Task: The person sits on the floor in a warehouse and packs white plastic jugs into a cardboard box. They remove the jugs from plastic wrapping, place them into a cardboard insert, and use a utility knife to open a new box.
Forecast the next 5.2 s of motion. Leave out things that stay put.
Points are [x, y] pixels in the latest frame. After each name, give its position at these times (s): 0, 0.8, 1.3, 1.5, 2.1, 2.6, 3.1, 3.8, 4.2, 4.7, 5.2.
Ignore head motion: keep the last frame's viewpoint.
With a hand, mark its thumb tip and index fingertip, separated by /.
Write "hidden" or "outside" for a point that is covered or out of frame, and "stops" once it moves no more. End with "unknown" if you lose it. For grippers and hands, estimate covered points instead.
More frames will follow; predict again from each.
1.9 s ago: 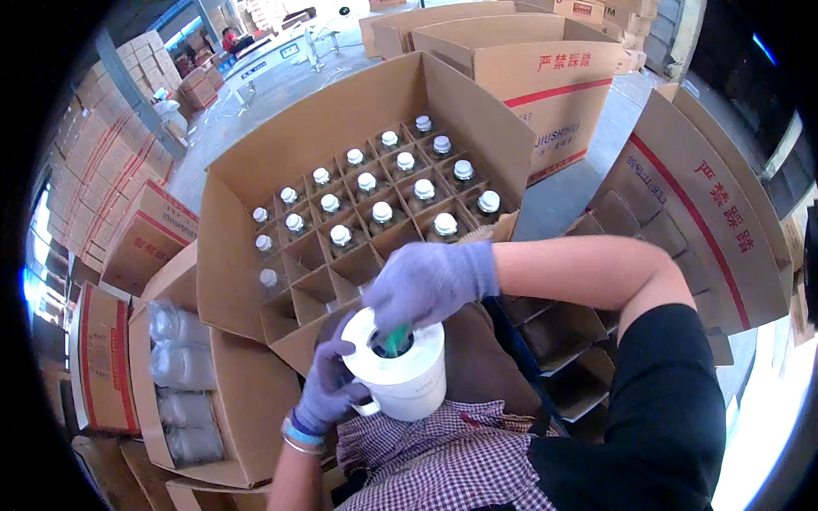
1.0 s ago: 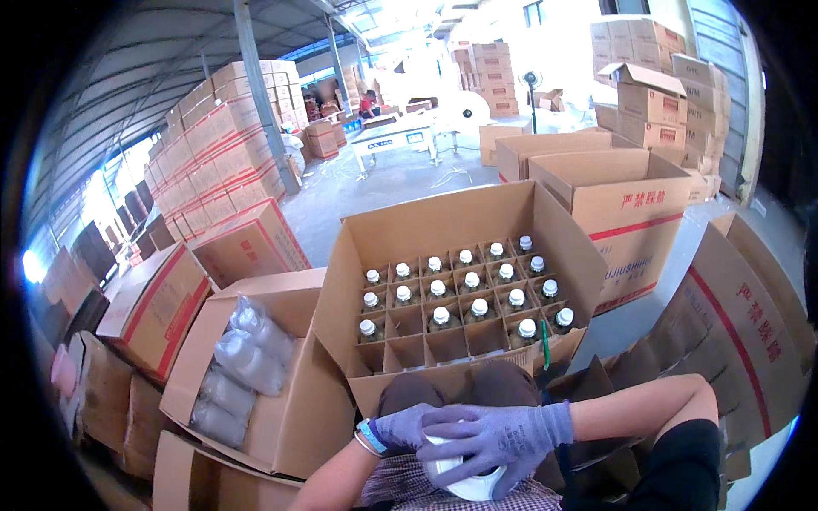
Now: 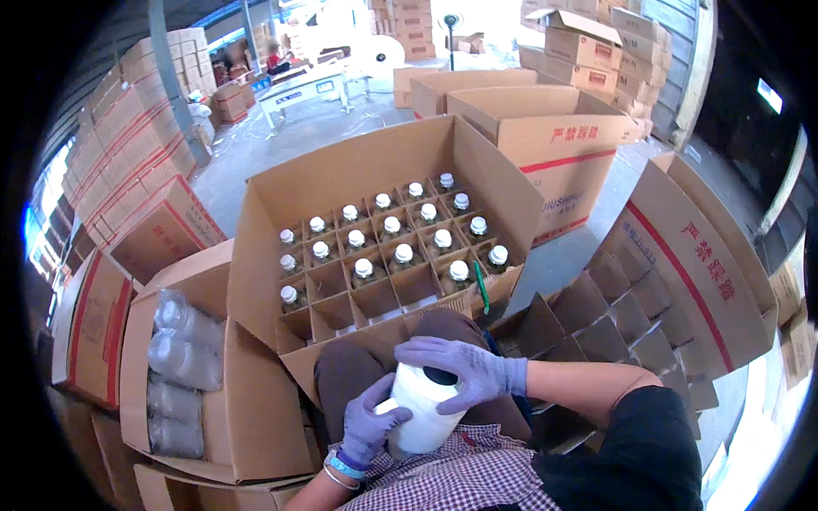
white plastic jug with handle: [424, 406] [426, 410] [428, 436] [429, 436] [422, 386] [382, 384] [382, 384] [382, 384] [382, 384] [382, 384] [386, 375]
green-handled pronged tool: [482, 287] [496, 288] [496, 370] [484, 375] [506, 297] [490, 284] [480, 277] stops
clear plastic bag: hidden outside outside outside outside outside outside [253, 510] [164, 484] [296, 341] [316, 373]
left hand: [414, 414]/[396, 376] [389, 432]/[398, 378] [390, 434]/[421, 385] [393, 434]/[426, 385] [410, 404]/[387, 370] [293, 445]/[247, 419] outside outside [149, 499]/[144, 467] [231, 315]/[237, 279] [334, 433]/[313, 415]
right hand: [442, 409]/[402, 354] [486, 284]/[489, 278] [501, 442]/[490, 453] [498, 445]/[481, 459] [475, 312]/[470, 309] [469, 256]/[464, 244] [316, 501]/[271, 505] outside [344, 488]/[289, 445] [333, 314]/[324, 310] [380, 382]/[363, 330]

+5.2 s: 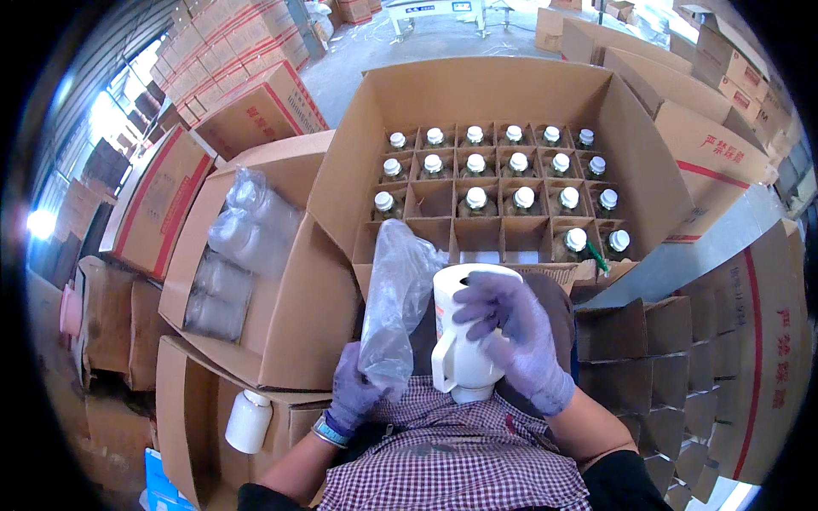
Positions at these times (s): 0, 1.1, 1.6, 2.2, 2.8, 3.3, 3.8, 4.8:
white plastic jug with handle: [470, 332] [455, 327] [531, 287] [715, 314] hidden hidden hidden hidden
clear plastic bag: [394, 304] [476, 290] [582, 309] [719, 310] hidden hidden hidden hidden
white plastic jug with handle: [248, 422] [248, 422] [248, 422] [248, 422] [248, 422] [248, 416] [264, 392] [324, 309]
white cup-shaped jug cap: [249, 394] [249, 394] [249, 394] [249, 394] [249, 394] hidden hidden [565, 221]
left hand: [386, 368]/[370, 342] [431, 352]/[415, 338] [524, 346]/[526, 330] [445, 356]/[457, 340] [194, 399]/[195, 394] [246, 382]/[225, 373] [386, 335]/[369, 276] [277, 338]/[254, 311]
right hand: [467, 348]/[470, 279] [514, 350]/[514, 341] [534, 379]/[592, 348] [715, 348]/[725, 361] [692, 303]/[705, 302] [675, 291]/[683, 282] [427, 360]/[435, 322] [559, 235]/[572, 210]

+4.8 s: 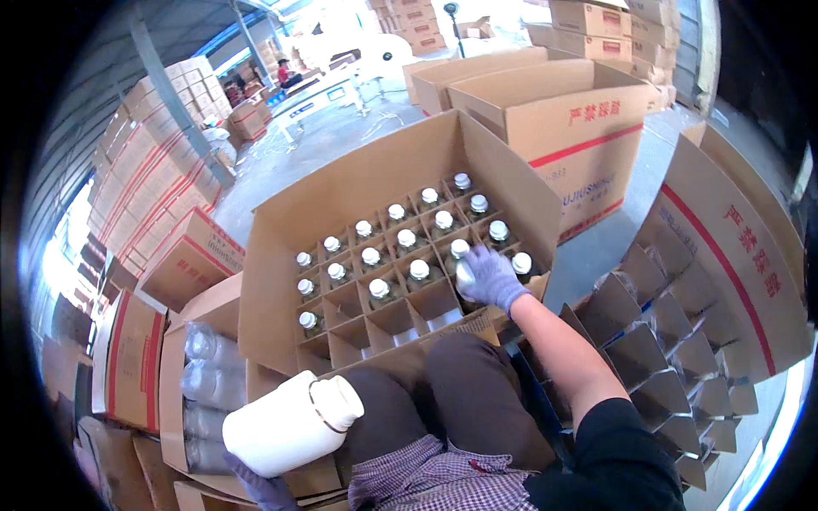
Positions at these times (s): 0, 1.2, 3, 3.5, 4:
white plastic jug with handle: [289, 423] [361, 413] [351, 445] [354, 426] [486, 303]
white cup-shaped jug cap: [467, 271] [479, 287] stops
white round jug base with black center: hidden [319, 397] [288, 459] [288, 437] [379, 325]
left hand: [259, 455]/[235, 438] [303, 443]/[308, 422] [294, 439]/[279, 400] [308, 456]/[316, 415] [392, 345]/[362, 310]
right hand: [466, 286]/[469, 258] [446, 396]/[430, 380] [415, 369]/[402, 377] [437, 415]/[420, 366] [542, 333]/[556, 295]

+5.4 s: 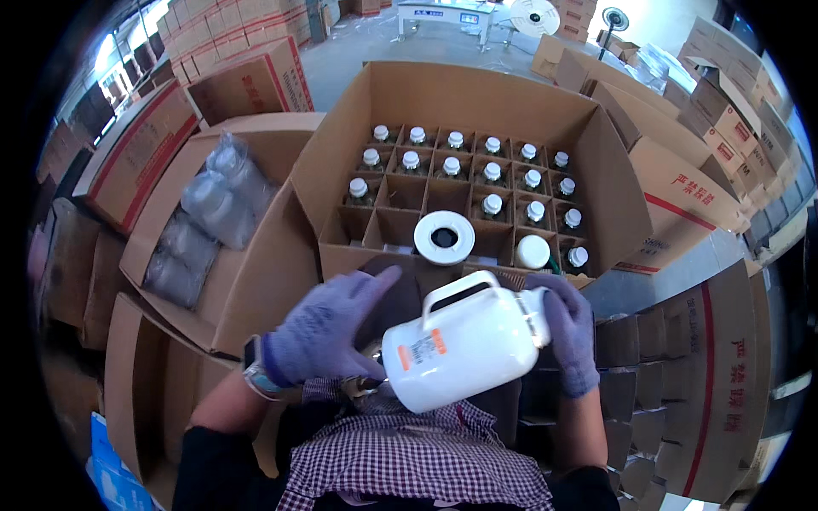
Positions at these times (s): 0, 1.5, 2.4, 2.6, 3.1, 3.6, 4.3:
white plastic jug with handle: [463, 347] [385, 382] [361, 317] [342, 278] [383, 305] [381, 268] [429, 347]
white cup-shaped jug cap: [533, 252] [533, 252] [530, 248] [526, 237] [468, 333] [461, 320] hidden
white round jug base with black center: [444, 238] [444, 238] [444, 238] [444, 238] [444, 238] [444, 238] [449, 209]
glass flask liner with white stopper: [371, 383] hidden hidden hidden hidden hidden [427, 317]
left hand: [386, 370]/[390, 269] [360, 346]/[382, 312] [293, 303]/[317, 289] [269, 283]/[297, 265] [338, 352]/[331, 324] [321, 305]/[323, 272] [400, 265]/[410, 254]
right hand: [545, 296]/[532, 282] [403, 437]/[452, 355] [516, 253]/[523, 234] [523, 255]/[537, 220] [466, 297]/[438, 319] [460, 309]/[454, 307] [453, 225]/[454, 210]

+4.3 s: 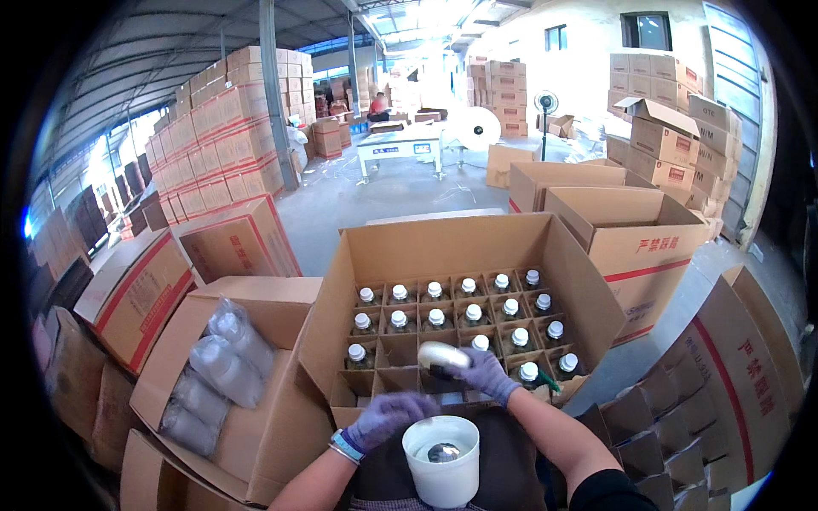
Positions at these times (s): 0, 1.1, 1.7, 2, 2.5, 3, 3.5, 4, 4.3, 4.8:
white plastic jug with handle: [442, 461] [442, 461] [442, 461] [442, 461] [442, 461] [448, 468] [445, 469] [445, 465] [441, 457] [437, 507]
white round jug base with black center: [444, 359] [449, 406] [431, 412] [449, 411] [453, 402] [446, 419] [441, 423] [438, 423] [439, 411] [440, 495]
left hand: [411, 421]/[417, 409] [465, 454]/[452, 399] [465, 454]/[432, 385] [477, 455]/[468, 410] [474, 447]/[466, 408] [442, 444]/[446, 427] [433, 448]/[432, 433] [468, 457]/[455, 421] [403, 411]/[401, 401] [445, 481]/[451, 459]
right hand: [450, 373]/[448, 359] [439, 414]/[439, 388] [438, 415]/[441, 379] [437, 429]/[431, 392] [442, 414]/[439, 380] [465, 438]/[454, 419] [456, 448]/[449, 427] [449, 413]/[434, 413] [462, 424]/[458, 395] outside/[404, 490]

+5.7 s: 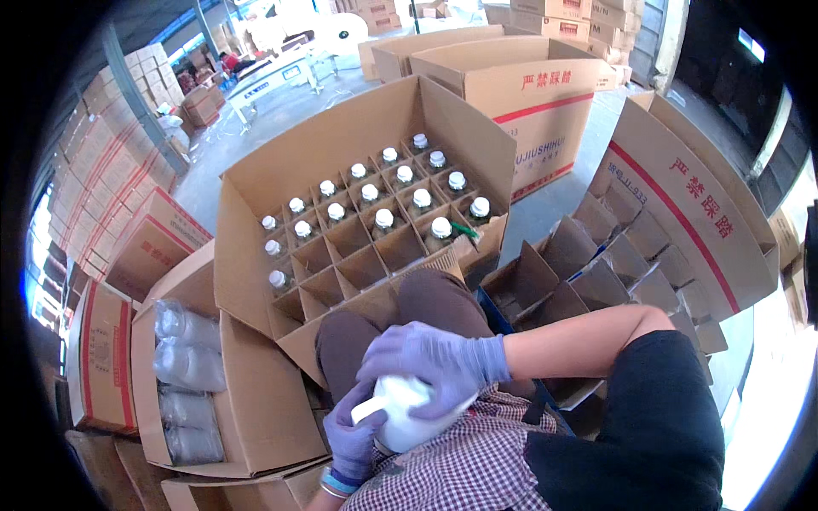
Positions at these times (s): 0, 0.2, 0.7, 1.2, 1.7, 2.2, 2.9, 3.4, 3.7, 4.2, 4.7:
green-handled pronged tool: [464, 231] [464, 231] [457, 206] [438, 360] [425, 357] [466, 316] [461, 262] [458, 234] stops
white plastic jug with handle: [412, 411] [414, 379] [384, 374] [416, 395] [416, 400] [418, 391] [391, 334] [382, 339] stops
white round jug base with black center: [424, 374] [423, 337] [383, 348] [434, 384] [437, 386] [446, 360] [376, 291] [368, 290] [368, 290] [368, 290] hidden
clear plastic bag: [189, 364] [189, 364] [189, 364] [189, 364] [189, 364] [189, 364] [189, 364] [189, 364] [189, 364] [195, 362] [120, 287]
white plastic jug with orange label: [192, 365] [192, 365] [192, 365] [192, 365] [192, 365] [192, 365] [192, 365] [192, 365] [192, 365] [200, 363] [144, 389]
left hand: [386, 411]/[367, 383] [386, 395]/[367, 375] [337, 388]/[355, 368] [373, 382]/[393, 358] [372, 386]/[394, 357] [412, 429]/[392, 393] [421, 362]/[386, 331] [257, 484]/[240, 482] [204, 400]/[195, 398] [175, 344]/[177, 344] unknown
right hand: [415, 415]/[365, 379] [390, 331]/[376, 319] [466, 213]/[465, 208] [461, 369]/[428, 373] [452, 369]/[424, 377] [448, 335]/[467, 343] [471, 223]/[482, 202] [481, 234]/[476, 226] [463, 251]/[456, 237] [472, 276]/[462, 260] [312, 384]/[282, 301]

